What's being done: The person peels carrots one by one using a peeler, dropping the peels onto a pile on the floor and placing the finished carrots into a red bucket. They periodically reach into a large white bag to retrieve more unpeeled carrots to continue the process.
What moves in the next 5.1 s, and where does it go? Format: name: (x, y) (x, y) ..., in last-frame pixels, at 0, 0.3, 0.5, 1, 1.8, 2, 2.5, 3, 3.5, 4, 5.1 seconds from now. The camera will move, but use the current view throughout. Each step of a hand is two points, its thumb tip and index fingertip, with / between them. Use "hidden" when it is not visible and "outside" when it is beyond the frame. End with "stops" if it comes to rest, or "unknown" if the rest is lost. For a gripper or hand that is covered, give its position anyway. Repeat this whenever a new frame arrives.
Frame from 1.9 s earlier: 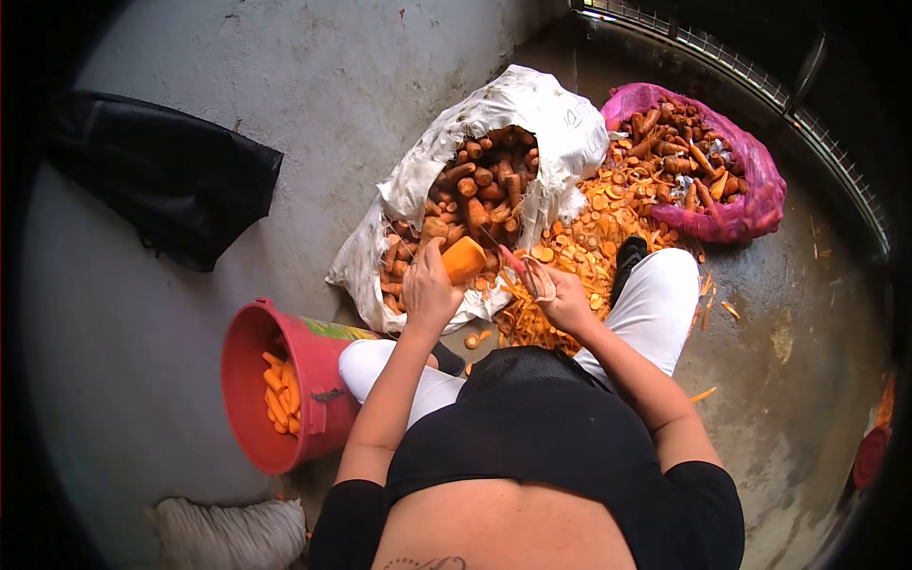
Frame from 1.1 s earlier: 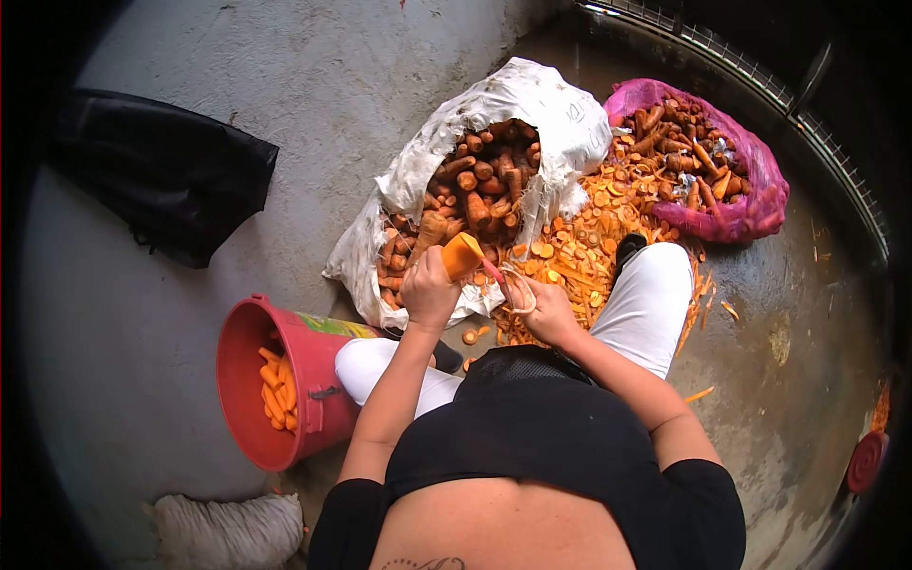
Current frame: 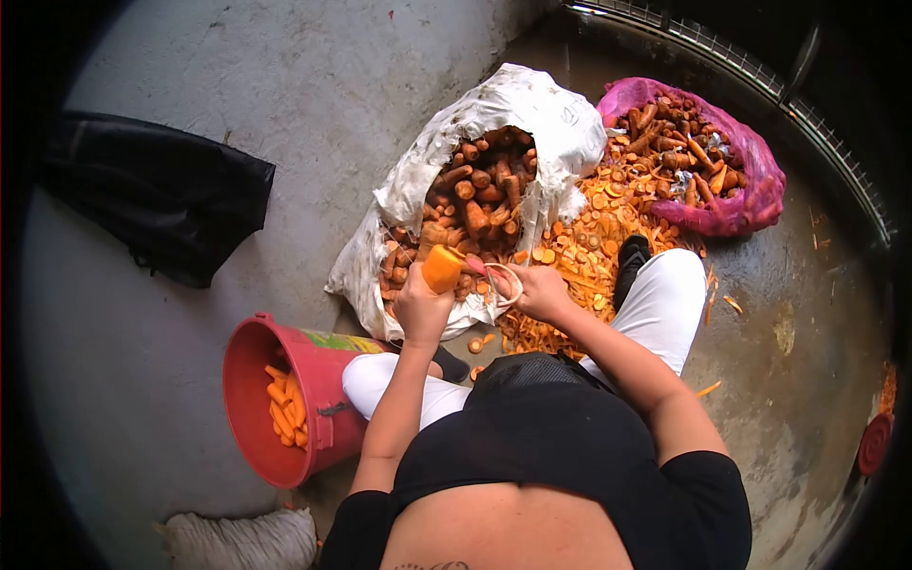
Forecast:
large peeled carrot: (442, 269) (454, 267) (447, 263) (452, 268) (441, 262) (441, 281) (440, 282) (449, 270) (499, 292) (492, 282) (503, 296)
pink-handled knife: (473, 265) (487, 263) (509, 241) (485, 261) (523, 246) (503, 245) (527, 246) (547, 248) (579, 252) stops
vegetable peeler: (503, 284) (509, 276) (533, 260) (517, 287) (553, 256) (539, 255) (551, 257) (542, 250) (516, 245) (514, 234) (517, 255)
left hand: (449, 278)/(429, 269) (470, 278)/(448, 267) (464, 277)/(444, 265) (465, 280)/(450, 267) (463, 269)/(434, 256) (424, 254)/(451, 259) (415, 262)/(446, 264) (406, 265)/(448, 251) (476, 278)/(503, 276) (476, 272)/(503, 280) (492, 277)/(511, 292)
right hand: (494, 284)/(499, 276) (506, 276)/(509, 274) (521, 259)/(520, 257) (503, 285)/(503, 279) (540, 249)/(538, 260) (526, 250)/(534, 268) (544, 254)/(549, 267) (538, 253)/(546, 244) (503, 254)/(512, 226) (522, 223)/(525, 233) (516, 233)/(520, 245)

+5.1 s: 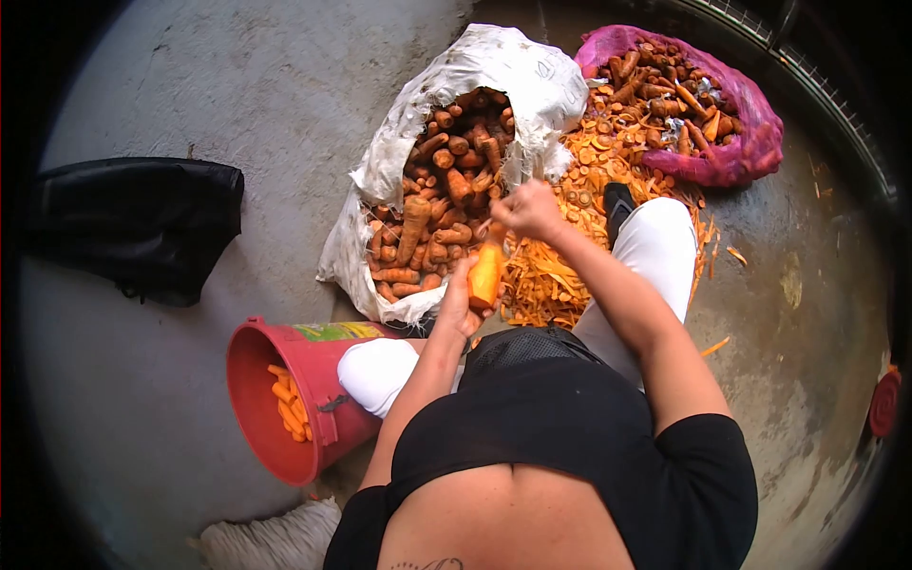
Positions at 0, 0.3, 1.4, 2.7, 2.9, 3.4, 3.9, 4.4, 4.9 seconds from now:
large peeled carrot: (486, 271) (471, 265) (470, 277) (469, 279) (473, 288) (462, 275) (473, 284) (468, 280) (478, 279)
vegetable peeler: (497, 225) (508, 190) (478, 266) (470, 286) (475, 249) (483, 226) (476, 273) (475, 278) (492, 194)
left hand: (471, 253)/(494, 266) (456, 256)/(485, 258) (454, 259)/(476, 261) (450, 261)/(471, 259) (455, 266)/(478, 269) (448, 257)/(473, 257) (455, 258)/(478, 260) (454, 258)/(474, 257) (465, 264)/(486, 264)
right hand: (492, 202)/(500, 214) (516, 174)/(524, 194) (479, 237)/(491, 244) (464, 263)/(478, 266) (470, 234)/(486, 242) (488, 203)/(496, 228) (472, 243)/(489, 250) (474, 242)/(493, 251) (508, 171)/(517, 193)

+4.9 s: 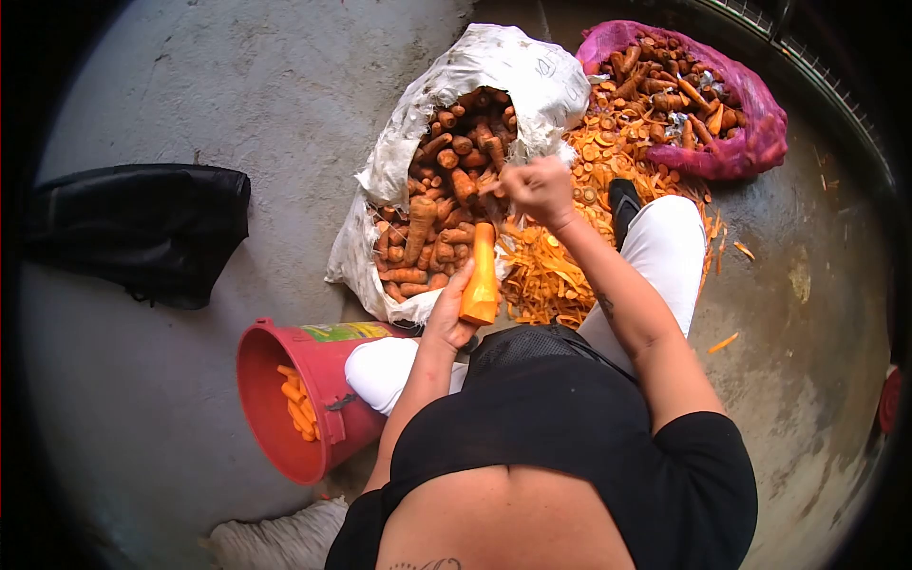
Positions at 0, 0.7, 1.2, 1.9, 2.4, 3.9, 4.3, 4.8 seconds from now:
vegetable peeler: (492, 192) (477, 276) (515, 178) (485, 222) (537, 151) (493, 232) (484, 257) (478, 239)
left hand: (467, 263)/(488, 261) (455, 257)/(476, 257) (456, 254)/(486, 256) (463, 263)/(489, 269) (449, 255)/(471, 256) (377, 255)/(367, 247) (387, 249)/(379, 241) (390, 253)/(381, 241)
right hand: (507, 169)/(517, 190) (472, 247)/(487, 253) (527, 159)/(535, 182) (488, 197)/(503, 209) (531, 126)/(516, 154) (505, 227)/(506, 226) (489, 249)/(492, 244) (482, 240)/(480, 221)

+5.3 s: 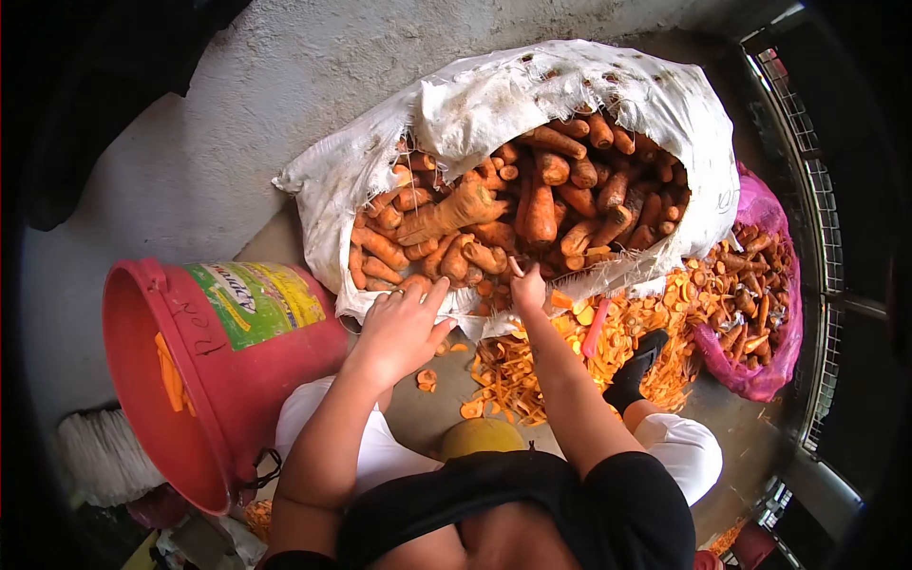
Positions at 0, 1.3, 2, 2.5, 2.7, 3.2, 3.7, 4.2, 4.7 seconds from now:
thick tapered carrot: hidden (510, 342) (502, 399) (524, 344) (532, 361) (505, 459) (472, 453) (479, 452) (495, 467)
pink-handled knife: (597, 325) hidden (602, 314) (619, 328) (616, 360) (600, 445) (522, 443) (514, 452) (524, 448)
vegetable peeler: (514, 268) (588, 395) (590, 331) (621, 366) (643, 423) (608, 512) (544, 493) (538, 498) (551, 486)
left hand: (450, 323)/(443, 282) (517, 339)/(533, 318) (486, 333)/(539, 418) (513, 317)/(541, 328) (531, 346)/(554, 346) (495, 436)/(547, 444) (459, 432)/(496, 437) (474, 432)/(505, 440) (502, 447)/(530, 455)
right hand: (513, 273)/(533, 263) (566, 395)/(581, 358) (585, 336)/(603, 337) (615, 362)/(611, 353) (637, 421)/(611, 408) (594, 506)/(590, 484) (528, 490)/(539, 467) (526, 493)/(539, 478) (543, 484)/(553, 469)

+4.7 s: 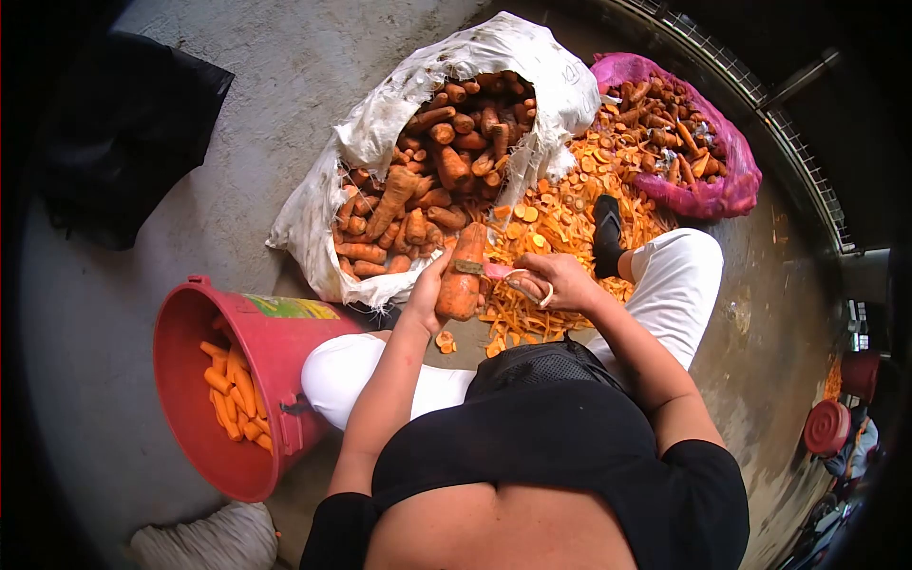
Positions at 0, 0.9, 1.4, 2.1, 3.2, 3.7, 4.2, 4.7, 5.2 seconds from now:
thick tapered carrot: (462, 275) (459, 280) (467, 295) (456, 275) (457, 280) (450, 264) (445, 243) (450, 246) (451, 262)
pink-handled knife: (490, 271) (491, 264) (542, 213) (484, 266) (573, 206) (494, 247) (545, 238) (539, 249) (539, 249)
vegetable peeler: (530, 286) (530, 281) (561, 231) (527, 281) (577, 215) (529, 269) (555, 249) (551, 228) (495, 233)
left hand: (449, 247)/(482, 254) (443, 250)/(474, 265) (456, 264)/(484, 278) (442, 245)/(473, 261) (450, 255)/(473, 265) (464, 281)/(454, 258) (464, 266)/(460, 235) (439, 223)/(462, 226) (428, 233)/(459, 240)
right hand: (518, 284)/(521, 271) (516, 278)/(519, 266) (552, 230)/(557, 227) (511, 279)/(507, 271) (565, 211)/(565, 217) (509, 269)/(507, 268) (544, 243)/(548, 247) (547, 236)/(561, 221) (506, 239)/(502, 229)

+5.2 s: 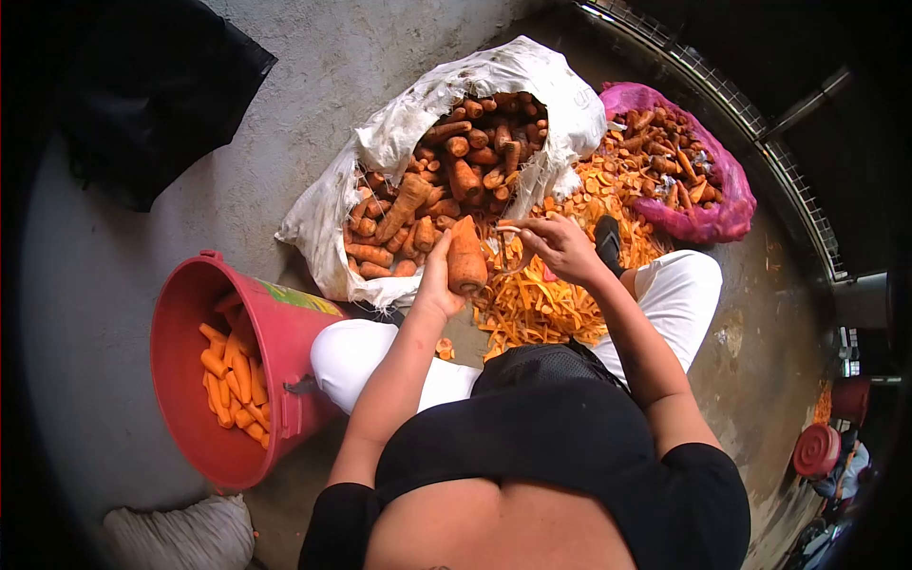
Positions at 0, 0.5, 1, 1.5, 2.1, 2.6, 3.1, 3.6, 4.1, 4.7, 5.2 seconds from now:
thick tapered carrot: (466, 258) (470, 273) (469, 275) (473, 279) (463, 271) (466, 282) (461, 262) (459, 260) (468, 280) (454, 263) (448, 272)
vegetable peeler: (512, 231) (483, 281) (476, 296) (534, 203) (472, 281) (507, 208) (522, 206) (473, 272) (504, 227) (484, 256) (464, 264)
left hand: (447, 229)/(474, 238) (453, 245)/(478, 257) (456, 250)/(474, 256) (459, 256)/(487, 262) (449, 251)/(469, 255) (448, 260)/(478, 267) (442, 242)/(471, 250) (447, 243)/(467, 245) (451, 259)/(480, 266) (431, 241)/(462, 243) (430, 253)/(456, 253)
right hand: (522, 235)/(518, 228) (480, 249)/(506, 261) (475, 255)/(495, 266) (544, 181)/(556, 196) (470, 253)/(500, 266) (510, 186)/(525, 203) (534, 204)/(532, 213) (477, 236)/(503, 252) (503, 194)/(523, 207) (485, 218)/(502, 233) (458, 222)/(481, 234)

